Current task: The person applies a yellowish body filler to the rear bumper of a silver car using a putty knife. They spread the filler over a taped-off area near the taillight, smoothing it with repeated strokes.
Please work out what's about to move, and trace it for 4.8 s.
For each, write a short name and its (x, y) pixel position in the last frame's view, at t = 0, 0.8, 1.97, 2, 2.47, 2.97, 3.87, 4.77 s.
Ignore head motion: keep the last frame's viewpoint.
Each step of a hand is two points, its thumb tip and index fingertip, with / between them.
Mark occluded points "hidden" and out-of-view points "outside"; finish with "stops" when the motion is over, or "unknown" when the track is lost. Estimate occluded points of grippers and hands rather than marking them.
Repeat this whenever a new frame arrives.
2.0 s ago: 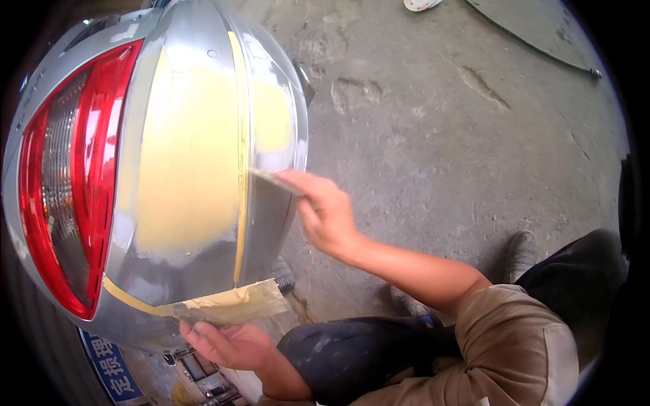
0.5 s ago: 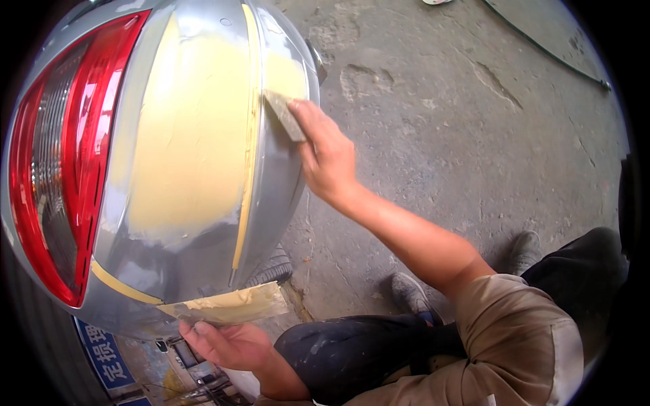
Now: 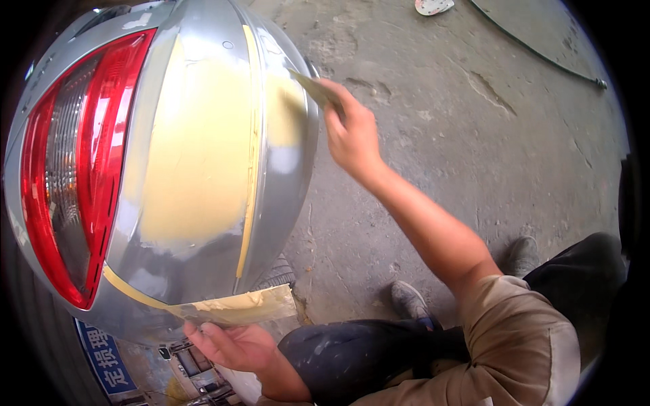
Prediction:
small metal putty spreader: (317, 93) (284, 137) (271, 259) (277, 251) (315, 86) (314, 103) (250, 283) (265, 275)
wide metal filler palette: (239, 308) (235, 315) (233, 296) (228, 299) (239, 301) (237, 303) (235, 307) (214, 302)
left hand: (216, 330)/(188, 316) (204, 337)/(188, 321) (198, 317)/(183, 297) (194, 321)/(180, 300) (204, 323)/(189, 301) unknown
right hand: (333, 111)/(319, 88) (304, 156)/(289, 130) (326, 248)/(284, 245) (332, 228)/(292, 225) (310, 56)/(313, 45) (307, 76)/(310, 62) (302, 295)/(259, 291) (269, 320)/(241, 308)

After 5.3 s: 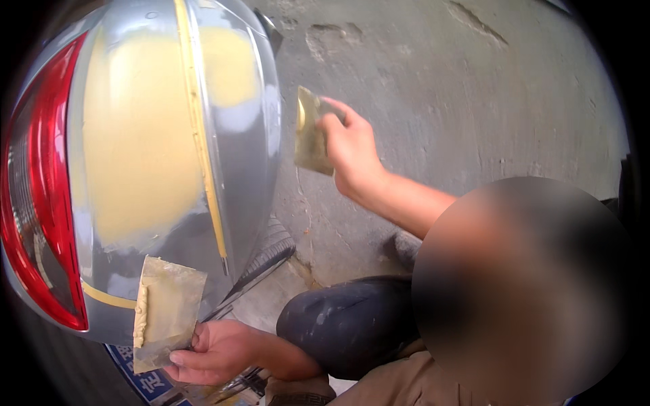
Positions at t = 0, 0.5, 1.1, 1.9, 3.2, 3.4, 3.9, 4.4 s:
small metal putty spreader: (315, 132) (302, 115) (325, 103) (281, 169) (279, 93) (281, 104) (277, 136) (275, 167)
wide metal filler palette: (167, 313) (176, 303) (203, 272) (227, 292) (252, 312) stops
left hand: (171, 357)/(152, 349) (175, 346)/(155, 337) (186, 311)/(159, 301) (213, 325)/(195, 323) (244, 324)/(234, 325) stops
right hand: (319, 126)/(309, 108) (308, 117)/(298, 99) (333, 103)/(324, 82) (290, 171)/(272, 126) (285, 105)/(277, 88) (284, 114)/(278, 94) (278, 148)/(278, 123) (279, 184)/(277, 155)

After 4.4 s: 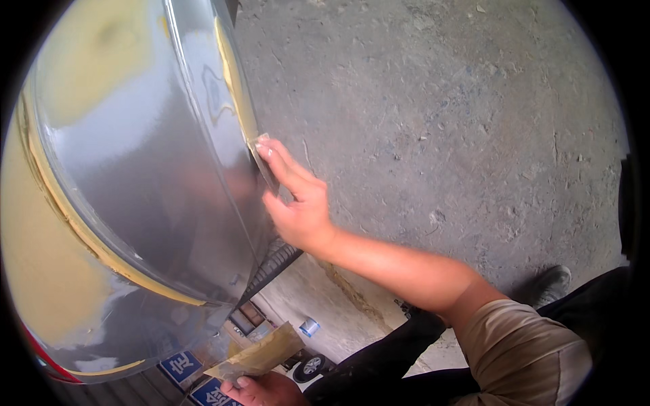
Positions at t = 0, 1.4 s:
small metal putty spreader: (264, 164) (261, 150)
right hand: (274, 189)/(263, 145) (274, 175)/(257, 132)

